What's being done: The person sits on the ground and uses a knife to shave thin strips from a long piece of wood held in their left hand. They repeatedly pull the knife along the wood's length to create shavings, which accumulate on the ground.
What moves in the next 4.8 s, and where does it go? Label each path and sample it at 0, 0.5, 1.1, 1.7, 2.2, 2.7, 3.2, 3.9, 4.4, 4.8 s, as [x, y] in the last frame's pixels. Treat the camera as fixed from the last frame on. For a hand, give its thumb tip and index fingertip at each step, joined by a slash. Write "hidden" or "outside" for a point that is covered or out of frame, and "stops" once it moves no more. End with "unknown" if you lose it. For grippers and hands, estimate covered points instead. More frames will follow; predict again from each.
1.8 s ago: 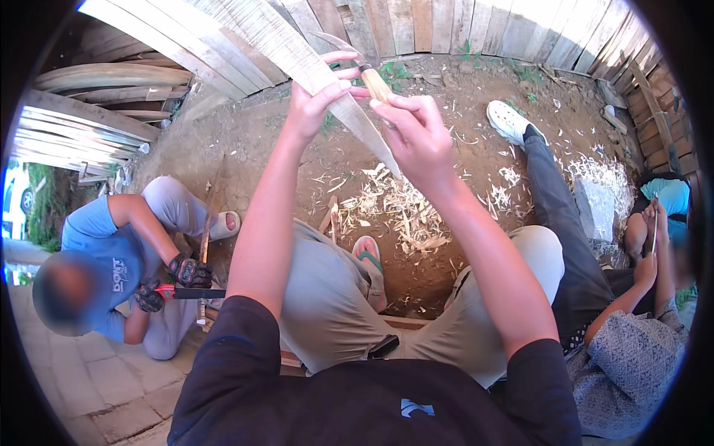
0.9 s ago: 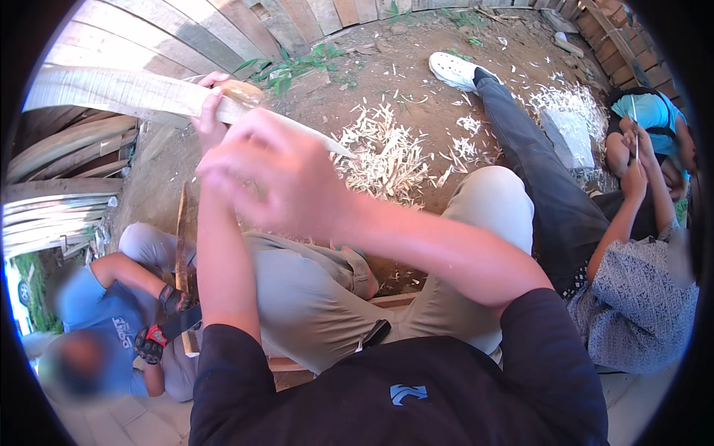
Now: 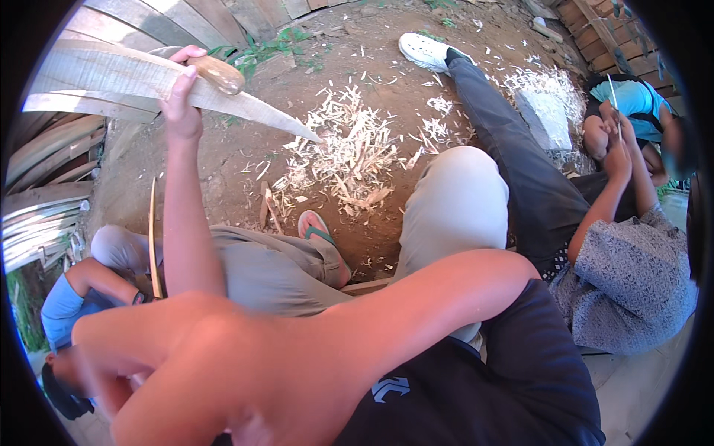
long tapered wooden plank: [143, 75] [143, 72] [163, 75] [190, 51] [104, 89] [106, 100] [137, 96] [135, 102] stops
curved knife with wooden handle: [203, 68] [207, 65] [218, 71] [307, 29] [303, 112] [289, 129] [289, 141] [298, 141] [286, 138] [294, 136]
left hand: [188, 72]/[197, 50] [190, 68]/[199, 48] [206, 75]/[213, 56] [223, 56]/[221, 47] [121, 90]/[122, 72] [112, 89]/[122, 84] [113, 91]/[125, 79] [109, 99]/[120, 88] [108, 97]/[119, 86] [108, 99]/[113, 88]
right hand: outside outside [250, 55]/[270, 59] [323, 52]/[318, 46] [318, 113]/[319, 135] [303, 140]/[303, 127] [296, 156]/[295, 147] [305, 152]/[303, 145] [294, 149]/[291, 140] [299, 150]/[296, 143]

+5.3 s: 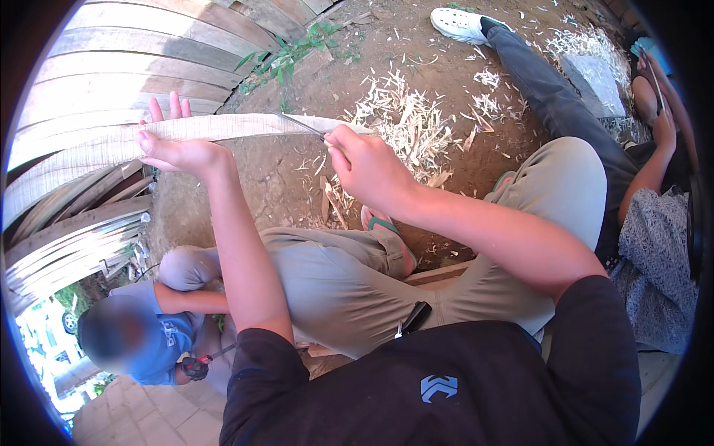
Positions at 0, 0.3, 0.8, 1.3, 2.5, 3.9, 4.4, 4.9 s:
long tapered wooden plank: [165, 129] [166, 126] [167, 120] [166, 121] [170, 117] [146, 130] [158, 89] [156, 92]
curved knife with wooden handle: [324, 136] [304, 144] [311, 136] [315, 133] [314, 130] [321, 121] [331, 107] [349, 125]
left hand: [138, 135]/[144, 122] [138, 127]/[142, 122] [143, 120]/[141, 120] [141, 122]/[140, 123] [143, 118]/[138, 129] [147, 124]/[146, 155] [184, 84]/[169, 96] [194, 94]/[179, 105]
right hand: [334, 152]/[335, 143] [318, 158]/[318, 149] [326, 152]/[324, 141] [330, 144]/[328, 137] [328, 140]/[327, 132] [334, 119]/[334, 122] [347, 110]/[343, 106] [359, 127]/[359, 124]

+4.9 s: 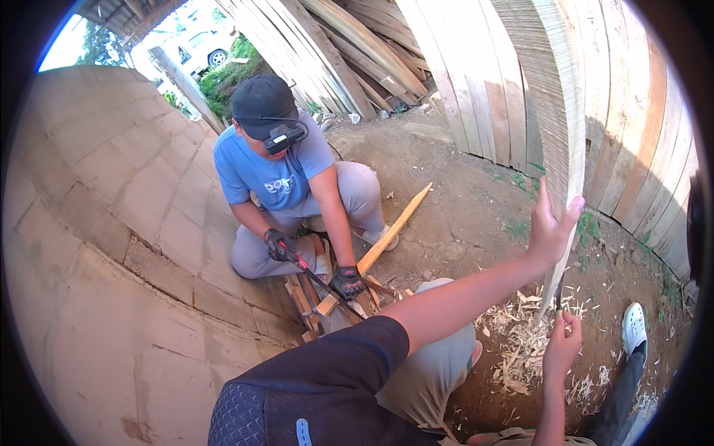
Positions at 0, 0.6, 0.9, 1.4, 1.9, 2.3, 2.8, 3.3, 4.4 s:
long tapered wooden plank: [562, 151] [541, 149] [533, 149] [539, 153] [546, 155] [536, 148] stops
curved knife with wooden handle: [559, 309] [560, 308] [557, 304] [563, 301] [565, 297] [561, 295] [563, 297] [561, 293] [561, 291]
left hand: [579, 201]/[549, 170] [560, 170]/[518, 147] [555, 168]/[510, 150] [561, 172]/[524, 142] [568, 174]/[535, 141] [560, 167]/[511, 146] [559, 167]/[521, 144] [555, 165]/[513, 145] [550, 167]/[518, 139]

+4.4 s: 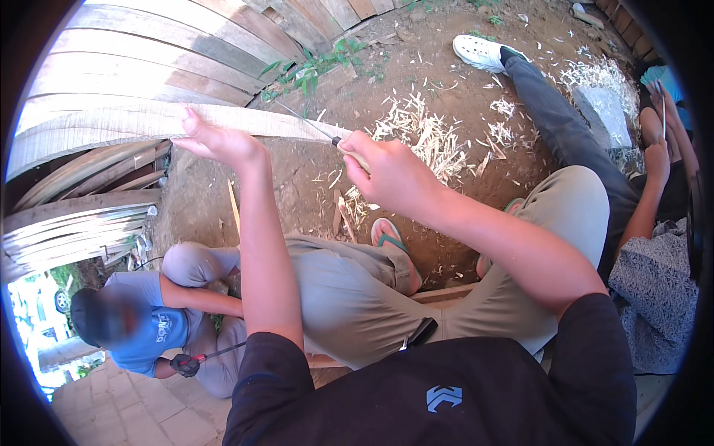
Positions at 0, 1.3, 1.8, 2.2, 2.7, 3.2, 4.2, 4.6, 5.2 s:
curved knife with wooden handle: [336, 142] [353, 141] [351, 141] [364, 145] [366, 149] [352, 146] [357, 144] [374, 150] [362, 152]
left hand: [182, 117]/[169, 123] [186, 110]/[174, 111] [190, 105]/[177, 111] [187, 110]/[176, 101] [186, 112]/[178, 103] [183, 116]/[176, 113] [185, 115]/[189, 104] [181, 118]/[175, 117] [177, 126]/[173, 112]
right hand: [349, 160]/[349, 149] [363, 159]/[364, 149] [362, 160]/[360, 148] [370, 161]/[370, 151] [374, 166]/[376, 155] [364, 165]/[363, 151] [372, 159]/[372, 142] [383, 163]/[388, 153] [376, 168]/[378, 160]

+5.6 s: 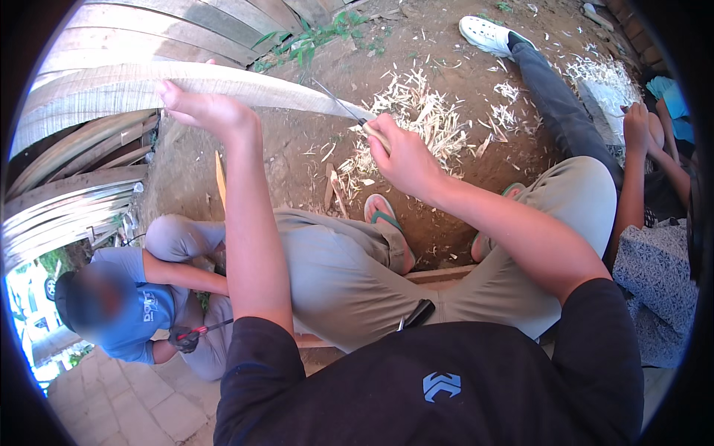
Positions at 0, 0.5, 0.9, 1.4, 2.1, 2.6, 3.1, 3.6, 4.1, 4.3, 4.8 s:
long tapered wooden plank: [152, 85] [154, 80] [155, 78] [160, 76] [157, 80] [160, 78] [160, 80] [158, 82] [165, 73] stops
curved knife with wooden handle: [363, 123] [365, 117] [365, 116] [356, 113] [358, 120] [373, 124] [375, 124] [363, 122] [382, 128] [378, 124] [376, 122]
left hand: [159, 89]/[156, 78] [159, 87]/[164, 67] [160, 87]/[159, 69] [169, 83]/[171, 68] [164, 94]/[168, 77] [165, 92]/[170, 76] [165, 86]/[168, 76] [165, 92]/[167, 75] [168, 84]/[171, 72] stops

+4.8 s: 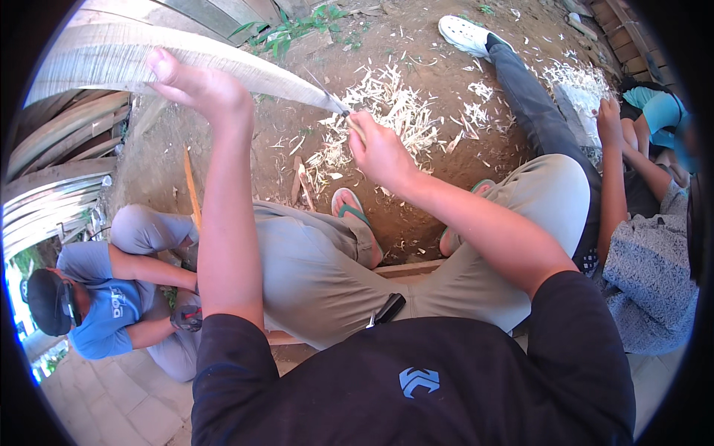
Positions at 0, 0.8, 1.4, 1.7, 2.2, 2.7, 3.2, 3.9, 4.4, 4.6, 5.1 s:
long tapered wooden plank: [143, 54] [242, 50] [251, 49] [254, 45] [263, 47] [267, 48] [290, 42] [302, 85] [310, 74] [306, 72] [315, 67]
curved knife with wooden handle: [347, 115] [376, 143] [383, 136] [375, 103] [363, 80] [366, 77] [365, 84] [369, 84] [364, 71] [366, 70] [363, 92]
left hand: [149, 61]/[147, 52] [168, 59]/[192, 26] [223, 9]/[171, 18] [214, 18]/[184, 9] [214, 16]/[181, 10] [217, 11]/[185, 3] outside outside outside outside outside
right hand: [355, 136]/[358, 126] [382, 163]/[384, 154] [394, 137]/[393, 127] [380, 100]/[390, 95] [371, 80]/[384, 75] [375, 75]/[388, 72] [376, 80]/[381, 74] [381, 72]/[384, 67] [377, 51]/[379, 52] [382, 47]/[382, 49] [375, 63]/[375, 58]

